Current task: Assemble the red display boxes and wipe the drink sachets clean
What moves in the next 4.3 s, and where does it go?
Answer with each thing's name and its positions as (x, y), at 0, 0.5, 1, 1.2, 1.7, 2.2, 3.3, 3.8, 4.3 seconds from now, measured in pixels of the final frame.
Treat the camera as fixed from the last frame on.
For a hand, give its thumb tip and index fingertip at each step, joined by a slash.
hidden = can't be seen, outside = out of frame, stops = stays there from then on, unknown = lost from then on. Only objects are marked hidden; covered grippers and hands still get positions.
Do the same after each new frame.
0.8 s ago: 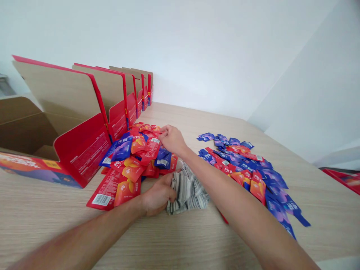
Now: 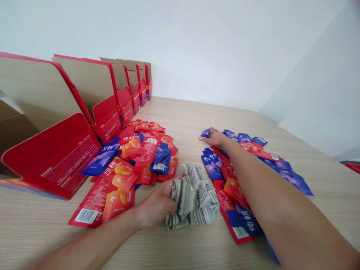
striped gray cloth: (192, 197) (193, 199) (184, 207) (182, 204) (176, 208) (181, 207) (186, 209) (180, 210) (191, 200)
blue drink sachet: (200, 137) (195, 137) (195, 185) (195, 191) (183, 214) (204, 213) (208, 199) (131, 142) (129, 145)
left hand: (175, 218)/(196, 183) (175, 219)/(195, 185) (176, 218)/(191, 185) (174, 218)/(189, 185) (173, 219)/(184, 192) (174, 220)/(188, 192) (173, 220)/(187, 193) (172, 221)/(187, 195) (174, 220)/(190, 191)

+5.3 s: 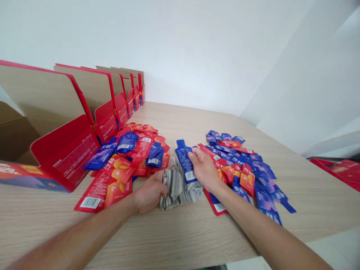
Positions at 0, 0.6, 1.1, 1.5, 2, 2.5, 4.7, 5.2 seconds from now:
striped gray cloth: (179, 187) (171, 192) (174, 187) (172, 190) (172, 188) (174, 199) (182, 182) (183, 183)
blue drink sachet: (186, 161) (173, 178) (179, 179) (181, 173) (182, 182) (186, 181) (109, 149) (109, 149)
left hand: (168, 199)/(180, 177) (167, 198)/(174, 180) (167, 200)/(177, 180) (167, 199)/(180, 177) (167, 200)/(180, 177) (167, 199)/(175, 183) (170, 195)/(179, 169) (169, 196)/(183, 172)
right hand: (190, 151)/(188, 155) (180, 177)/(169, 168) (185, 191)/(178, 181) (184, 172)/(184, 159) (180, 201)/(177, 177) (197, 175)/(177, 163) unknown

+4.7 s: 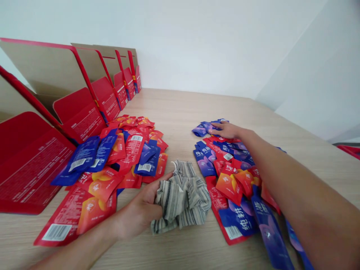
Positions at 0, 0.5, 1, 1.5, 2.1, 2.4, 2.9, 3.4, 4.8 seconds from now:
striped gray cloth: (181, 197) (181, 201) (180, 202) (178, 211) (164, 213) (163, 215) (165, 219) (166, 213) (167, 219)
blue drink sachet: (201, 130) (201, 130) (178, 135) (174, 158) (162, 224) (163, 236) (184, 217) (178, 197) (79, 157)
left hand: (164, 219)/(177, 176) (161, 224)/(182, 183) (161, 226)/(184, 186) (160, 228)/(182, 189) (160, 229)/(178, 194) (159, 231)/(177, 194) (159, 233)/(179, 196) (157, 231)/(178, 196) (154, 232)/(174, 198)

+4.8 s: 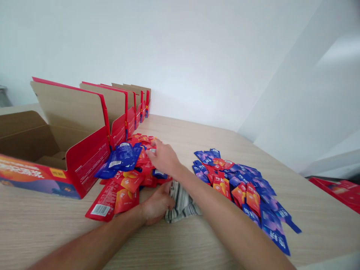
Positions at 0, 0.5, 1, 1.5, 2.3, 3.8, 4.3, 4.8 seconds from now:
striped gray cloth: (181, 202) (188, 195) (186, 198) (178, 202) (179, 202) (182, 201) (188, 194) (187, 194)
blue drink sachet: (202, 155) (200, 154) (191, 172) (182, 189) (191, 187) (151, 148) stops
blue drink sachet: hidden hidden (209, 155) (209, 155) (209, 155) (209, 155) (202, 164) (195, 175)
right hand: (148, 150)/(152, 145) (197, 156)/(200, 152) (197, 164)/(193, 154) (191, 202)/(174, 175) (197, 183)/(193, 167) (152, 147)/(151, 148) (194, 140)/(195, 138) unknown

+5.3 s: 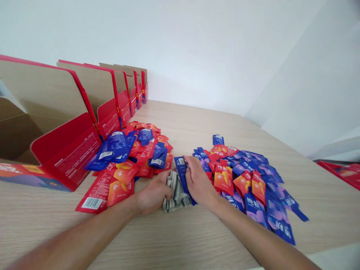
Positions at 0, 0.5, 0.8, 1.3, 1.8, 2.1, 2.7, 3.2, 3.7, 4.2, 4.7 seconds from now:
striped gray cloth: (177, 192) (172, 195) (178, 188) (176, 192) (176, 189) (179, 191) (181, 192) (182, 188) (185, 185) (186, 186) (180, 193)
blue drink sachet: (184, 178) (177, 186) (177, 192) (189, 182) (184, 179) (187, 178) (149, 134) (122, 135) stops
blue drink sachet: (218, 140) (218, 140) (218, 140) (218, 140) (218, 140) (218, 140) (218, 140) (218, 140) (210, 136) (202, 132) (189, 175)
right hand: (188, 169)/(181, 156) (183, 188)/(171, 165) (174, 207)/(171, 175) (185, 178)/(190, 156) (180, 200)/(185, 171) (195, 196)/(185, 181) (152, 133)/(150, 133) (162, 136)/(159, 133) unknown

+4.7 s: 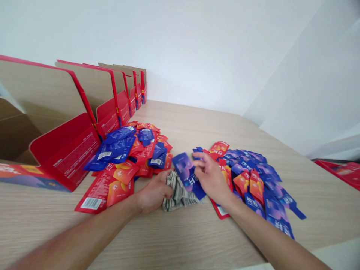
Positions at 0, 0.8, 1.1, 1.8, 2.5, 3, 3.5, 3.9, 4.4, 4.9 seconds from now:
striped gray cloth: (179, 192) (175, 191) (176, 195) (178, 191) (179, 191) (183, 187) (184, 186) (184, 186) (173, 192) (176, 192)
blue drink sachet: (187, 174) (180, 172) (183, 179) (185, 176) (145, 128) stops
red drink sachet: (217, 153) (217, 153) (217, 153) (217, 153) (217, 153) (214, 147) (212, 143) (198, 150) (175, 171) (180, 166)
left hand: (171, 200)/(185, 178) (169, 201)/(181, 181) (171, 202)/(183, 183) (169, 202)/(183, 183) (169, 204)/(186, 181) (169, 203)/(185, 183) (170, 202)/(185, 181) (171, 201)/(185, 182) (170, 201)/(179, 184) (170, 201)/(183, 179)
right hand: (196, 166)/(191, 152) (178, 184)/(179, 165) (189, 179)/(180, 164) (192, 188)/(183, 176) (149, 132)/(146, 132) (194, 134)/(196, 131) (209, 142)/(213, 140) (197, 146)/(195, 137) (173, 188)/(172, 162) (174, 172)/(174, 155)

